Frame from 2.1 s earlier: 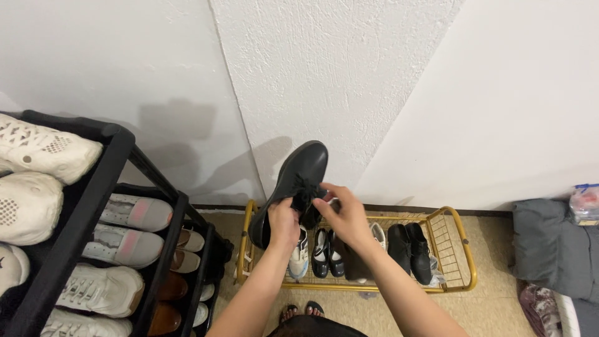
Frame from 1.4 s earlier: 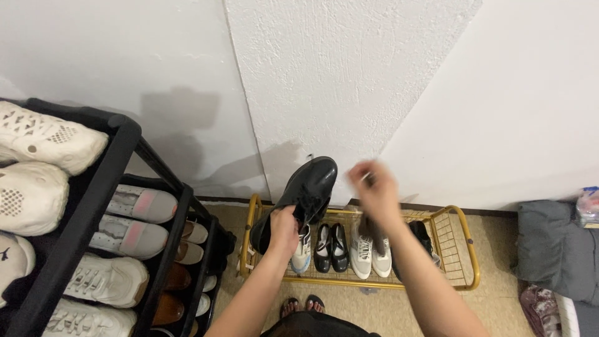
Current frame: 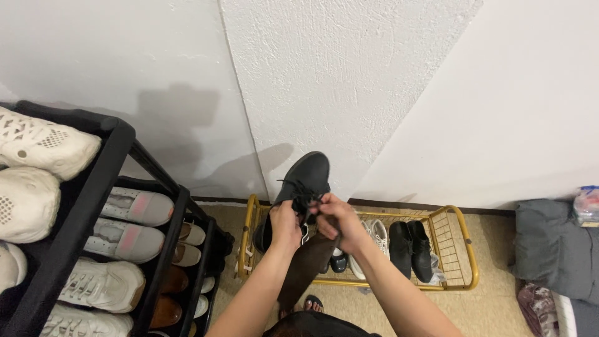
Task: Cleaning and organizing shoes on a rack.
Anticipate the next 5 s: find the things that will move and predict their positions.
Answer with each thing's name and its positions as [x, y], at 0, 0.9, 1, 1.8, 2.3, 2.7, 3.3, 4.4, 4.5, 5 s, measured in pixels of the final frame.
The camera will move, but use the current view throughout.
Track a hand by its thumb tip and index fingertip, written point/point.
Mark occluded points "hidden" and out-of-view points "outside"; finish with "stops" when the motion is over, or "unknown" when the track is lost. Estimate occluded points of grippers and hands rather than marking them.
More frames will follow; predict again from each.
black leather lace-up shoe: [296, 195] [300, 198] [299, 199] [309, 210] [315, 203] [309, 200] [299, 198] [305, 183] [306, 178] [310, 174]
brown cloth: [305, 267] [326, 263] [313, 256] [328, 241] [343, 240] [335, 240] [341, 259] [330, 196] [334, 184] [329, 188]
left hand: [290, 196]/[296, 201] [296, 199]/[302, 202] [295, 197]/[301, 196] [318, 215]/[316, 211] [306, 214]/[282, 178] [297, 208]/[290, 186] [289, 207]/[279, 186] [307, 196]/[292, 176] [310, 196]/[297, 171] [303, 191]/[298, 165]
right hand: [323, 206]/[320, 203] [307, 211]/[320, 216] [310, 211]/[320, 215] [321, 199]/[325, 200] [328, 191]/[332, 197] [337, 181]/[336, 194] [345, 246]/[343, 244] [314, 223]/[311, 204] [317, 213]/[314, 198] [323, 217]/[310, 201]

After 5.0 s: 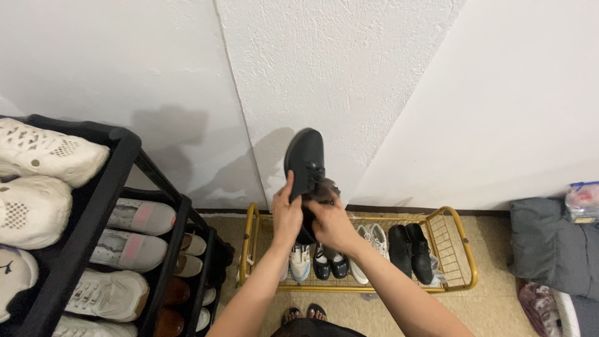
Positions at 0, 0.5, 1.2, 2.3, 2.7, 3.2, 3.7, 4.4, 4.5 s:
black leather lace-up shoe: [305, 180] [303, 175] [299, 170] [301, 189] [298, 192] [294, 197] [291, 197] [295, 185] [297, 184]
brown cloth: [324, 192] [321, 195] [312, 202] [309, 212] [308, 212] [304, 214] [303, 219] [321, 221] [321, 224]
left hand: [299, 196]/[293, 171] [298, 190]/[292, 168] [290, 185]/[278, 166] [293, 196]/[288, 198] [291, 179]/[285, 174] [288, 189]/[291, 185] [289, 185]/[287, 173] [298, 201]/[298, 184] [304, 205]/[303, 183]
right hand: [319, 221]/[306, 206] [306, 219]/[301, 200] [305, 244]/[303, 226] [312, 245]/[299, 234] [315, 250]/[300, 236] [312, 252]/[297, 238] [314, 253]/[299, 244] [288, 245]/[291, 226] [288, 234]/[288, 222]

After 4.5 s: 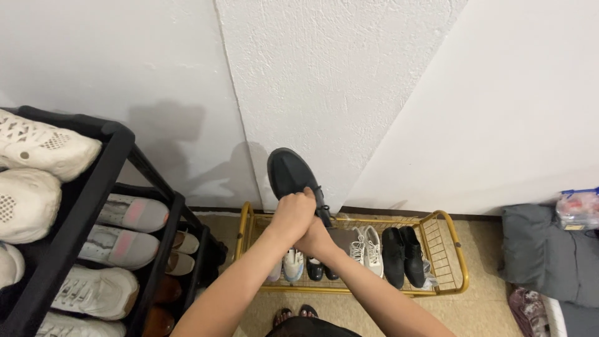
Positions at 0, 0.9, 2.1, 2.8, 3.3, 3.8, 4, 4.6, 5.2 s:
black leather lace-up shoe: [298, 187] [316, 184] [311, 178] [318, 172] [303, 165] [293, 162] [294, 167] [312, 179] [317, 188]
brown cloth: [320, 228] [319, 259] hidden hidden [300, 198] [333, 219] [323, 193] [309, 246] [329, 254]
left hand: [304, 208]/[304, 186] [277, 201]/[292, 204] [286, 194]/[294, 197] [296, 194]/[299, 192] [274, 189]/[288, 187] [266, 188]/[281, 186] [267, 191]/[284, 188] [284, 199]/[293, 201] [297, 209]/[300, 210]
right hand: [287, 237]/[287, 225] [319, 185]/[320, 190] [297, 261]/[306, 229] [307, 237]/[311, 188] [294, 232]/[298, 217] [350, 194]/[352, 182] [320, 210]/[332, 180] [303, 280]/[308, 232] [300, 235]/[312, 213]

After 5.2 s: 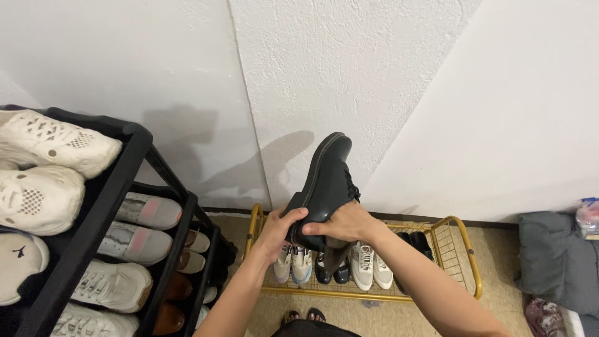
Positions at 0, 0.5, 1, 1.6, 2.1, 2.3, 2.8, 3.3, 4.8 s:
black leather lace-up shoe: [323, 189] [317, 192] [317, 188] [311, 186] [311, 182] [307, 178] [307, 183] [322, 222] [296, 159]
brown cloth: [334, 255] [326, 269] [318, 266] [359, 232] [308, 170] [286, 211] [298, 174] [353, 196] [310, 206]
left hand: [303, 210]/[306, 211] [293, 209]/[300, 209] [287, 202]/[296, 204] [288, 200]/[294, 200] [287, 191]/[298, 196] [270, 190]/[284, 193] [278, 200]/[288, 200] [296, 224]/[301, 214] [271, 168]/[280, 167]
right hand: [306, 235]/[318, 214] [303, 256]/[327, 233] [300, 248]/[294, 236] [375, 166]/[355, 175] [305, 195]/[308, 170] [298, 235]/[291, 211] [289, 204]/[289, 178] [329, 143]/[333, 144] [320, 169]/[328, 155]

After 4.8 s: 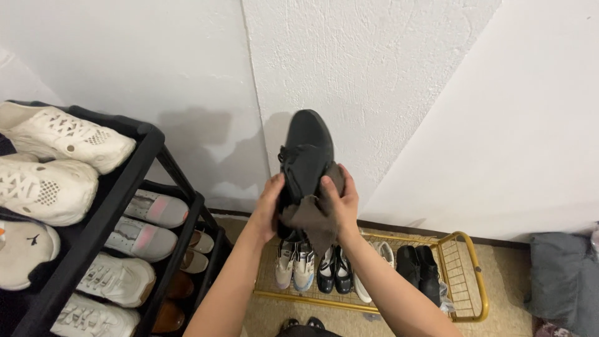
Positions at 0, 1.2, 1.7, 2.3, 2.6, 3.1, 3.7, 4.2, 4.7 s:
black leather lace-up shoe: [305, 168] [290, 178] [299, 193] [309, 212] [286, 207] [277, 212] [282, 227] [296, 265] [326, 282]
brown cloth: [316, 215] [328, 253] [356, 211] [343, 190] [363, 195] [341, 268] [322, 275] [352, 297] [367, 296]
left hand: [280, 176]/[289, 175] [291, 192]/[304, 188] [291, 198]/[306, 196] [299, 216]/[305, 217] [281, 214]/[291, 214] [288, 219]/[293, 213] [291, 249]/[295, 244] [293, 288]/[300, 282] [303, 310]/[306, 300]
right hand: [328, 179]/[337, 166] [302, 232]/[304, 225] [373, 178]/[366, 170] [341, 156]/[345, 143] [365, 183]/[362, 174] [312, 232]/[339, 211] [313, 232]/[341, 210] [307, 258]/[330, 221] [325, 281]/[338, 232]

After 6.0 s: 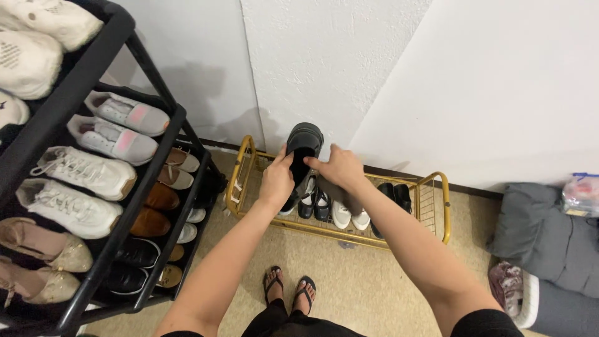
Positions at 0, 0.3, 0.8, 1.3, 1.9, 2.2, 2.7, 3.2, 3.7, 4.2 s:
black leather lace-up shoe: [300, 164] [296, 156] [287, 166] [294, 141] [296, 124] [299, 128] [297, 133] [295, 135] stops
brown cloth: [341, 195] [313, 198] [296, 203] [305, 174] [304, 153] [305, 153] [303, 154] [302, 158] [301, 154] [306, 154]
left hand: [286, 172]/[294, 153] [281, 170]/[291, 153] [250, 185]/[257, 172] [249, 195]/[251, 183] [262, 198]/[261, 189] [266, 207]/[267, 200] [273, 192]/[274, 186] [272, 198]/[271, 192] [273, 200]/[273, 194] [276, 201]/[275, 196]
right hand: [305, 162]/[336, 156] [310, 159]/[319, 163] [300, 170]/[307, 168] [306, 144]/[312, 145] [305, 127]/[312, 127] [307, 132]/[314, 131] [304, 137]/[308, 134] [301, 140]/[307, 138] [296, 138]/[306, 135] [303, 138]/[308, 132]

